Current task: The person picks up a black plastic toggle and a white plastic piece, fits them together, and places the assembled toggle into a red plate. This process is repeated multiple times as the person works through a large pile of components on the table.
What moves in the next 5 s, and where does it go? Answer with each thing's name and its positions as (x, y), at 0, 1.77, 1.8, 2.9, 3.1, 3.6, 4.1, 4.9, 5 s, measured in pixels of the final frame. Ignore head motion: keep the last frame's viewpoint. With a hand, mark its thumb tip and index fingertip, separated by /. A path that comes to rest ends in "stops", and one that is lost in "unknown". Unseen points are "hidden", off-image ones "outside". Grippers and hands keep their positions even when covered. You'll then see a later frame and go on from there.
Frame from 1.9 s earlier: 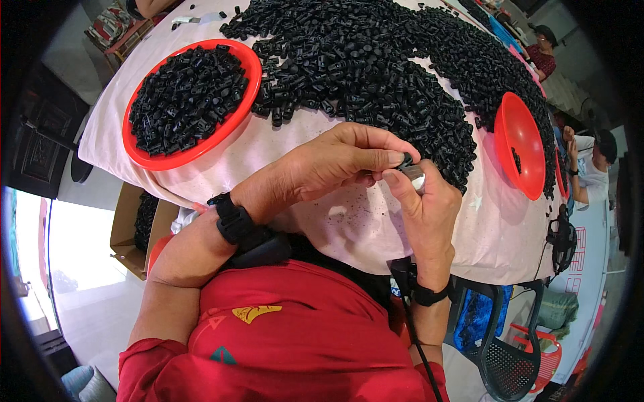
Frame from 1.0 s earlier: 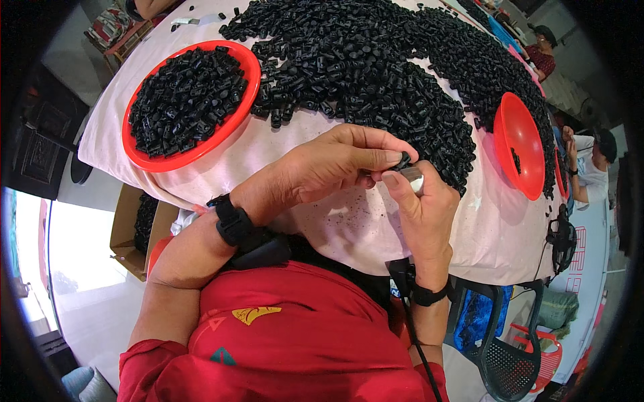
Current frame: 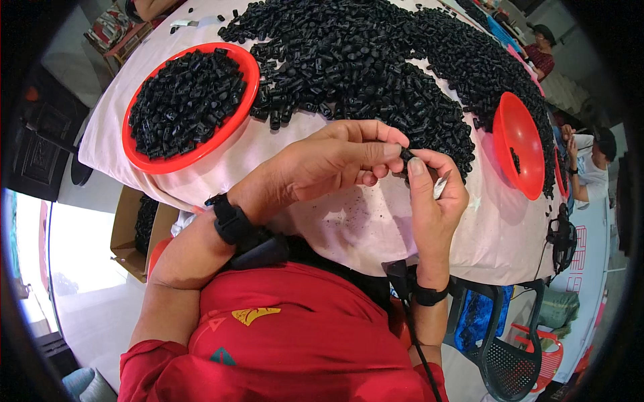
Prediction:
small blade with white-wrapped handle: (439, 187) (415, 182) (415, 182) (429, 192) (432, 191) (437, 193) (429, 201) (421, 209) (429, 205)
black plastic toggle: (406, 156) (400, 167) (400, 167) (399, 166) stops
left hand: (395, 147)/(407, 146) (397, 164)/(411, 163) (397, 165)/(411, 164) (396, 167)/(403, 165) (396, 167)/(406, 162) (393, 145)/(402, 149) (393, 150)/(403, 153) stops
right hand: (413, 163)/(411, 156) (381, 180)/(398, 180) (381, 180)/(399, 180) (401, 172)/(399, 163) (404, 171)/(403, 161) (408, 170)/(412, 164) (398, 177)/(410, 151) (391, 179)/(404, 172) (389, 179)/(407, 176)

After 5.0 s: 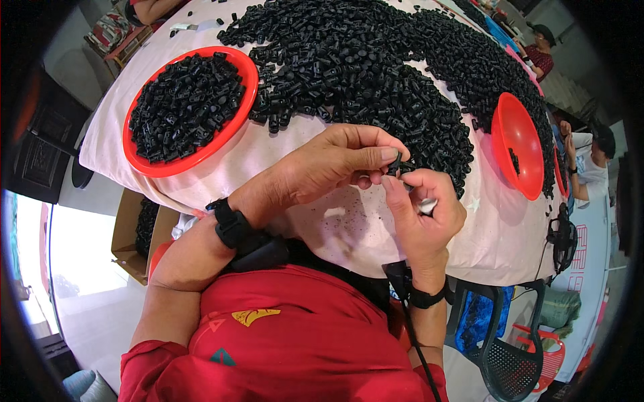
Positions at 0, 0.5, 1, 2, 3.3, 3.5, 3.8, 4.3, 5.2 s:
small blade with white-wrapped handle: (426, 206) (415, 182) (414, 184) (413, 182) (427, 192) (429, 191) (433, 190) (441, 190) (420, 207)
right hand: (386, 181)/(404, 178) (379, 181)/(402, 179) (377, 181)/(402, 182) (378, 179)/(403, 186) (397, 170)/(403, 164) (399, 169)/(400, 159) (408, 166)/(400, 158) (411, 164)/(412, 158) (395, 176)/(406, 157)

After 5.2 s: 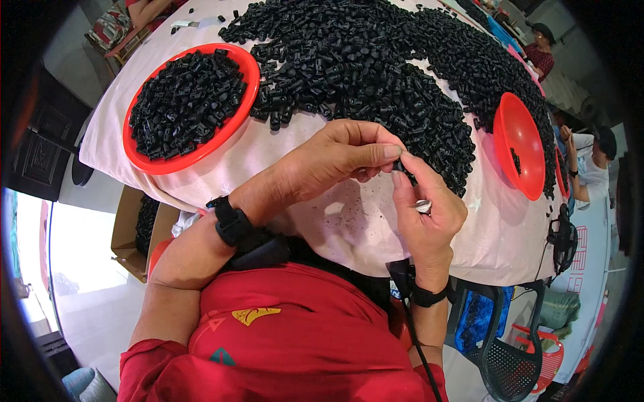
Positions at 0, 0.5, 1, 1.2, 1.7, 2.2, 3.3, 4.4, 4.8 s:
small blade with white-wrapped handle: (423, 206) (415, 218) (434, 205) (427, 203) (430, 192) (428, 194) (423, 192) (420, 188) (416, 186)
black plastic toggle: (399, 164) (397, 162) (377, 124) hidden hidden hidden hidden hidden hidden
black plastic toggle: hidden hidden hidden hidden hidden hidden (386, 145) (394, 163) (396, 170)
left hand: (395, 150)/(402, 156) (392, 146)/(400, 156) (373, 108)/(377, 114) (304, 57)/(303, 60) (206, 60)/(199, 50) (279, 70)/(282, 64) (382, 140)/(391, 140) (392, 153)/(410, 155) (393, 163)/(409, 160)
right hand: (397, 175)/(409, 155) (392, 180)/(401, 167) (402, 176)/(411, 175) (402, 177)/(409, 177) (406, 168)/(412, 171) (402, 170)/(409, 174) (395, 172)/(407, 157) (383, 178)/(401, 169) (379, 184)/(400, 176)

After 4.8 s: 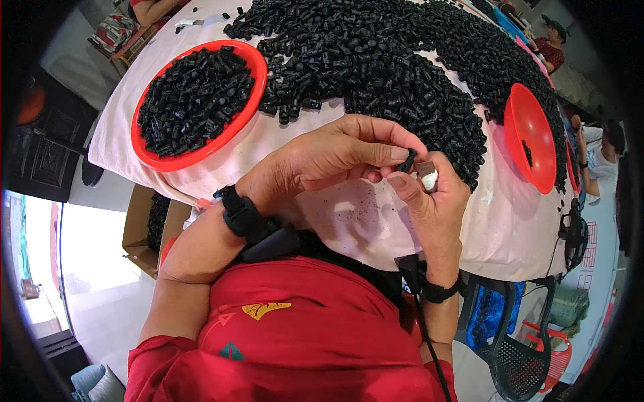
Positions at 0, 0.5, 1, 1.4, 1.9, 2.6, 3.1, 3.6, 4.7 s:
small blade with white-wrapped handle: (428, 177) (424, 176) (424, 176) (424, 177) (425, 180) (443, 185) (450, 183) (448, 184) (425, 176)
left hand: (404, 154)/(420, 151) (406, 159)/(420, 154) (405, 159)/(420, 155) (405, 160)/(420, 157) (403, 154)/(418, 151) (401, 149)/(407, 149) (400, 146)/(406, 152) (403, 154)/(408, 162) (402, 156)/(418, 158)
right hand: (391, 175)/(411, 168) (388, 177)/(410, 174) (386, 176)/(409, 173) (387, 178)/(407, 175) (385, 175)/(406, 175) (411, 165)/(421, 152) (420, 160)/(421, 149) (420, 160)/(418, 146) (387, 178)/(415, 179)

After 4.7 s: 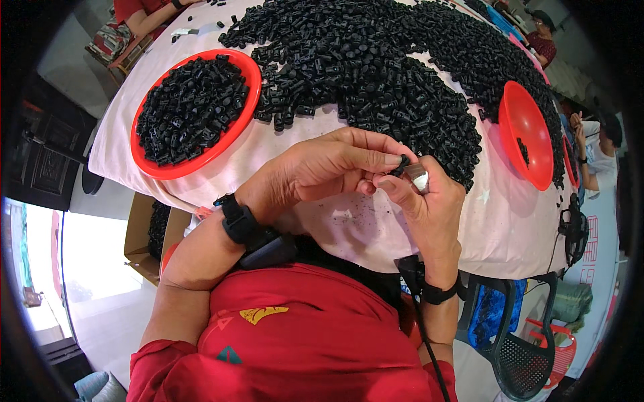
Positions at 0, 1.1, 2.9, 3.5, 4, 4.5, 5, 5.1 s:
small blade with white-wrapped handle: (419, 179) (417, 179) (433, 190) (443, 182) (443, 191) (447, 187) (442, 186) (442, 184)
black plastic toggle: (401, 166) (401, 166) (403, 161) (404, 158) (405, 153) (406, 157) (402, 167) (402, 165)
left hand: (394, 159)/(412, 161) (395, 161)/(410, 162) (395, 156)/(409, 151) (395, 150)/(405, 145) (393, 142)/(404, 134) (393, 141)/(404, 147) (396, 154)/(406, 155) (397, 153)/(410, 153)
right hand: (380, 182)/(409, 182) (380, 180)/(405, 184) (399, 167)/(410, 161) (413, 158)/(411, 146) (401, 168)/(415, 155) (417, 160)/(420, 149) (413, 160)/(412, 148) (415, 158)/(414, 148)

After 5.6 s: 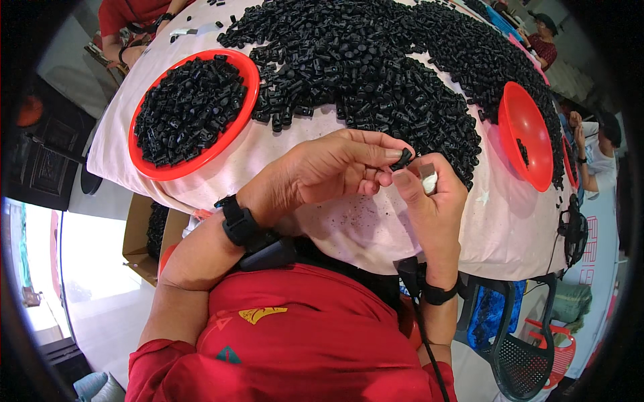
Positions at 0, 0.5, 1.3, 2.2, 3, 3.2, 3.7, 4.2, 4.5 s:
small blade with white-wrapped handle: (429, 180) (421, 177) (418, 179) (413, 180) (441, 189) (447, 187) stops
left hand: (393, 152)/(407, 152) (395, 156)/(409, 158) (396, 160)/(410, 163) (396, 156)/(409, 159) (397, 160)/(406, 160) (400, 165)/(410, 160) (400, 164)/(412, 158) (399, 150)/(406, 165) (400, 151)/(405, 169)
right hand: (397, 170)/(411, 173) (386, 179)/(410, 180) (381, 179)/(406, 184) (380, 177)/(402, 181) (412, 168)/(410, 157) (418, 167)/(415, 157) stops

